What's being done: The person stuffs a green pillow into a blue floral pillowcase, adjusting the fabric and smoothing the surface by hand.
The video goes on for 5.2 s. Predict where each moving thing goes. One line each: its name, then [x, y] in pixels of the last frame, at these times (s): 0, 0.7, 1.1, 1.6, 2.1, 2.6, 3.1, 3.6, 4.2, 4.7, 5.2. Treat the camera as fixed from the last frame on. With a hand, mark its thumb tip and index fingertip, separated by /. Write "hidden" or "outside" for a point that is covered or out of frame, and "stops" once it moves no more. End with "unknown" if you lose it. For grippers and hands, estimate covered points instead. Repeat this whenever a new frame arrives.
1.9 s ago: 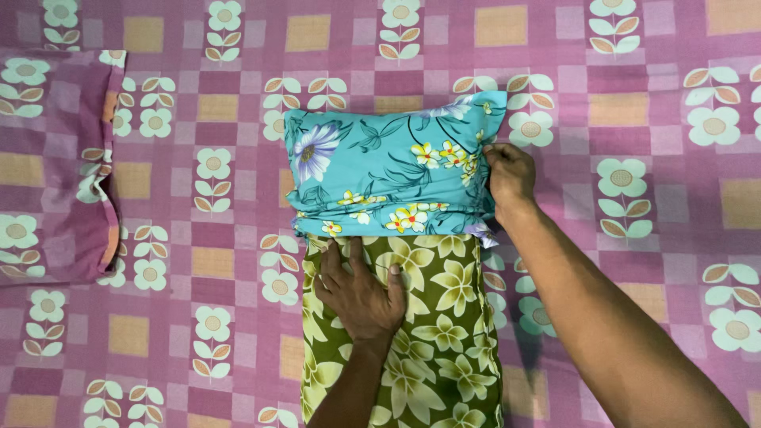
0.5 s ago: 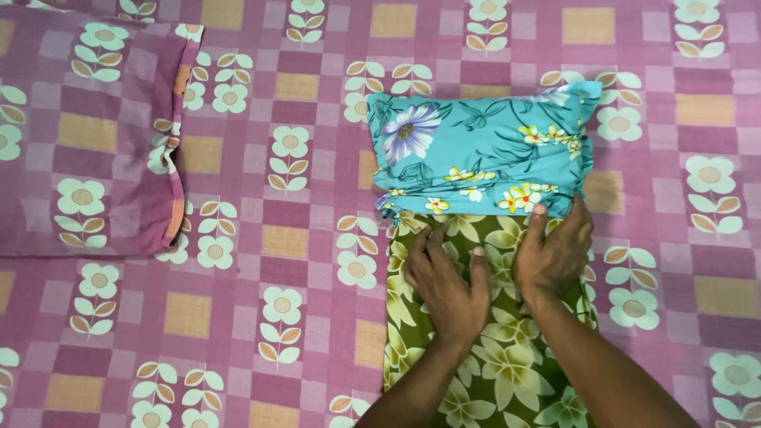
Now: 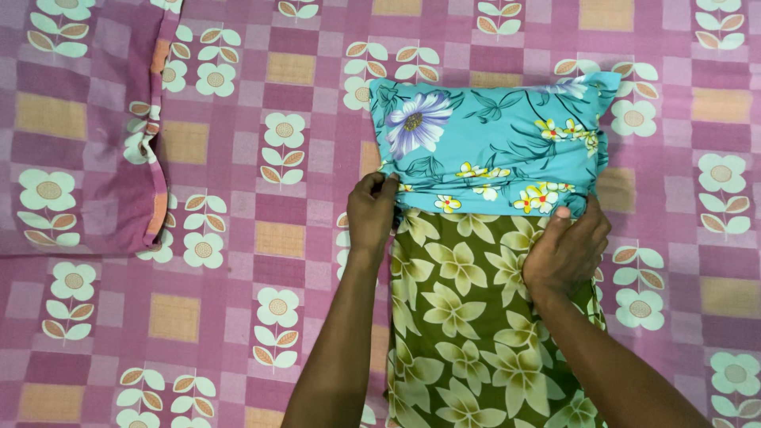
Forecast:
blue floral pillowcase: [490, 149] [497, 147] [498, 148] [503, 144] [499, 144] [497, 145] [484, 139] [473, 144] [483, 137] [504, 139] [495, 134]
left hand: [393, 174]/[393, 180] [391, 118]/[388, 130] [395, 101]/[389, 109] [503, 150]/[503, 135] [501, 114]/[503, 99] [497, 103]/[504, 81] [593, 136]/[606, 120] [606, 112]/[606, 110] [636, 108]/[613, 82] [509, 132]/[506, 123] [508, 108]/[499, 103]
right hand: [563, 207]/[590, 194] [555, 210]/[593, 192] [548, 209]/[590, 194] [553, 205]/[602, 191] [552, 207]/[601, 192] [558, 210]/[603, 193] [558, 209]/[610, 191] [552, 218]/[617, 196] [551, 214]/[612, 197] [551, 213]/[612, 200] [547, 216]/[605, 203]

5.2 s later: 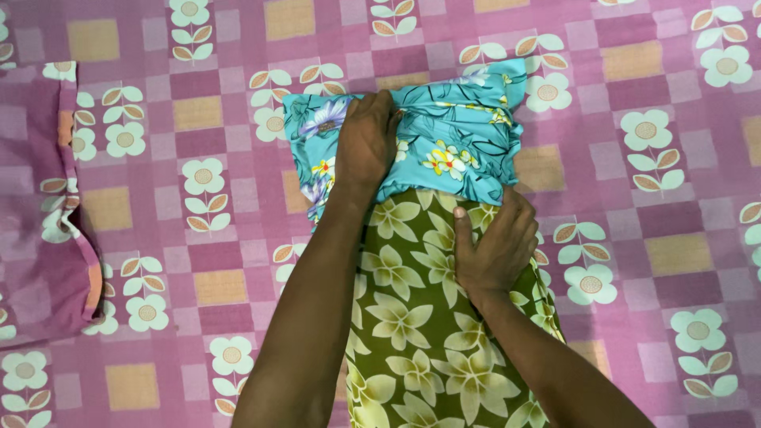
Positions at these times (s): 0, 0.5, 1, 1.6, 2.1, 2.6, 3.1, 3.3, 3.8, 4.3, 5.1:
blue floral pillowcase: [407, 138] [404, 148] [406, 143] [410, 141] [407, 141] [407, 141] [418, 146] [412, 144] [425, 140] [416, 142] [413, 137]
left hand: [399, 114]/[389, 110] [346, 151]/[328, 140] [306, 162]/[303, 158] [307, 141]/[305, 139] [398, 238]/[340, 239] [418, 234]/[367, 228] [419, 231]/[368, 224] [419, 226]/[370, 219] [420, 228]/[369, 222] [417, 227]/[366, 219] [414, 227]/[362, 223]
right hand: [457, 208]/[506, 186] [454, 208]/[500, 188] [454, 207]/[502, 184] [455, 206]/[503, 185] [456, 202]/[497, 182] [533, 195]/[528, 188] [516, 141]/[510, 142] [508, 117]/[504, 119] [519, 145]/[523, 119] [507, 132]/[503, 121] [511, 122]/[517, 116]

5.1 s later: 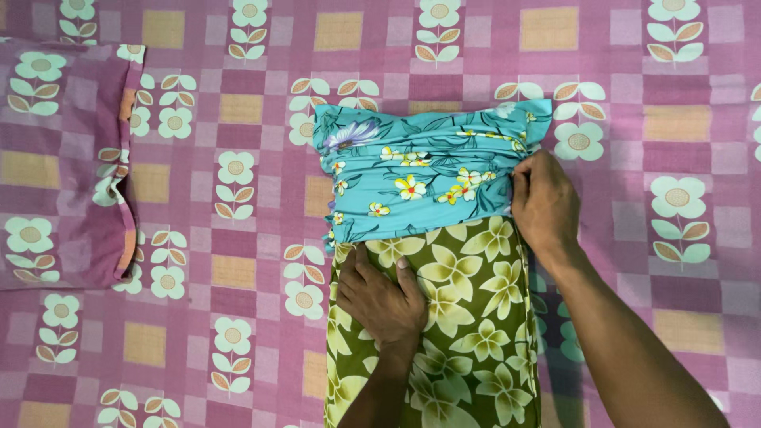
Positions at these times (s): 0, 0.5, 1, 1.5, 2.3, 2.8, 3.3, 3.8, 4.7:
blue floral pillowcase: [426, 170] [422, 171] [422, 172] [422, 172] [418, 162] [423, 158] [428, 157] [428, 153] [419, 160]
left hand: [402, 259]/[358, 245] [397, 263]/[353, 247] [394, 264]/[351, 249] [361, 260]/[344, 250] [328, 171]/[328, 169] [319, 205]/[317, 178] [326, 189]/[330, 185] [315, 162]/[321, 156] [396, 255]/[349, 235]
right hand: [518, 173]/[524, 169] [512, 170]/[522, 164] [452, 240]/[495, 208] [441, 235]/[488, 201] [437, 234]/[481, 202] [442, 235]/[485, 203] [441, 236]/[485, 202] [438, 236]/[486, 201] [520, 232]/[520, 207]

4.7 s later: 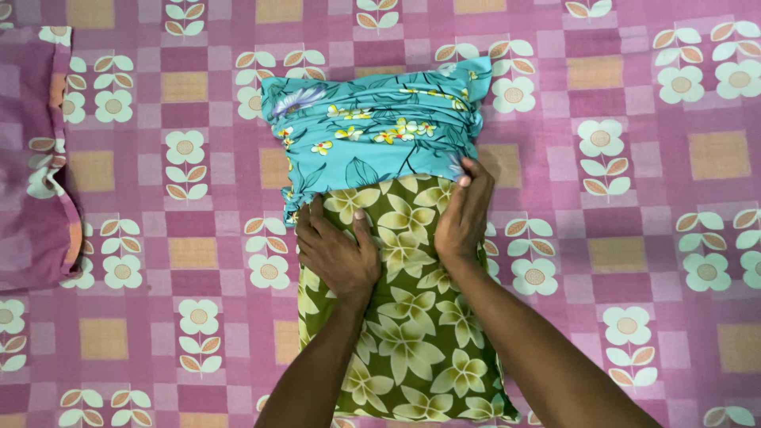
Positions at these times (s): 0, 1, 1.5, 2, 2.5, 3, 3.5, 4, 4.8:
blue floral pillowcase: [376, 128] [383, 133] [392, 147] [396, 138] [386, 137] [380, 130] [380, 130] [391, 139] [380, 123]
left hand: [359, 210]/[312, 198] [367, 213]/[324, 198] [370, 215]/[325, 203] [370, 211]/[327, 198] [369, 211]/[325, 197] [367, 212]/[324, 200] [299, 193]/[297, 192] [287, 78]/[285, 90] [265, 5]/[273, 25]
right hand: [470, 179]/[469, 161] [477, 129]/[471, 131] [482, 73]/[478, 82] [483, 7]/[480, 6] [427, 51]/[471, 19] [395, 169]/[420, 134] [385, 167]/[409, 131] [383, 170]/[407, 134] [379, 164]/[404, 130]

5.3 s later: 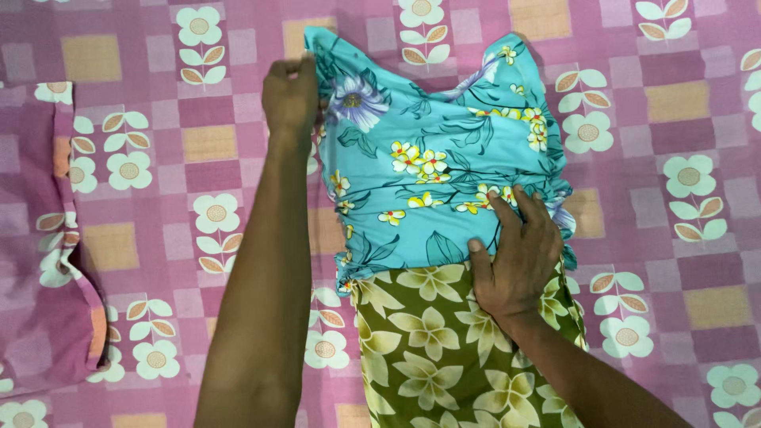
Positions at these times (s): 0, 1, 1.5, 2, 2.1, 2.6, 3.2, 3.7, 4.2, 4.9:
blue floral pillowcase: [440, 169] [448, 167] [448, 167] [447, 170] [446, 166] [446, 158] [450, 171] [450, 171] [459, 169] [444, 159]
left hand: [309, 58]/[309, 70] [328, 153]/[329, 158] [307, 118]/[309, 127] [351, 181]/[341, 166] [344, 164]/[339, 159] [345, 133]/[346, 129] [452, 270]/[400, 246] [461, 270]/[409, 247] [466, 266]/[417, 245] [470, 264]/[420, 241]
right hand: [473, 236]/[497, 194] [468, 236]/[492, 193] [469, 235]/[494, 191] [467, 236]/[494, 193] [466, 237]/[493, 194] [466, 234]/[492, 193] [467, 240]/[498, 198] [473, 241]/[507, 198] [530, 146]/[538, 113] [525, 81]/[527, 79]

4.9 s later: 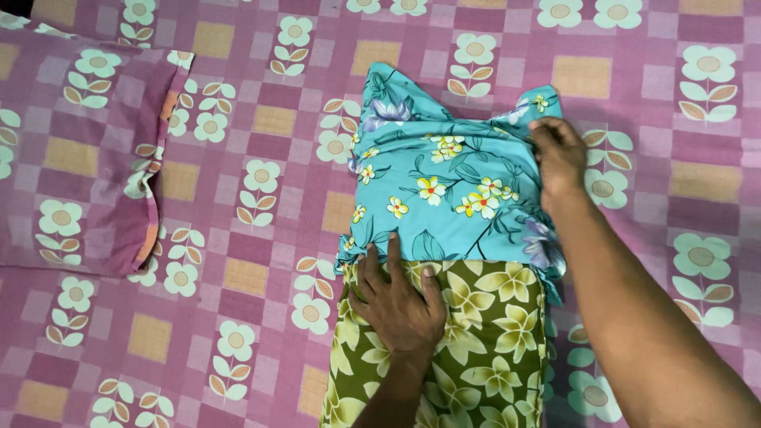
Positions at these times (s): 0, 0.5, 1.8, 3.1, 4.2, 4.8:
blue floral pillowcase: [449, 184] [452, 186] [450, 187] [449, 179] [446, 182] [435, 176]
left hand: [428, 269]/[390, 237] [427, 267]/[390, 237] [428, 269]/[390, 235] [350, 187]/[350, 186] [351, 165]/[352, 160] [391, 185]/[390, 178]
right hand: [533, 129]/[536, 128] [560, 194]/[554, 198] [448, 260]/[500, 229] [448, 255]/[491, 226] [445, 265]/[483, 232] [440, 260]/[481, 226]

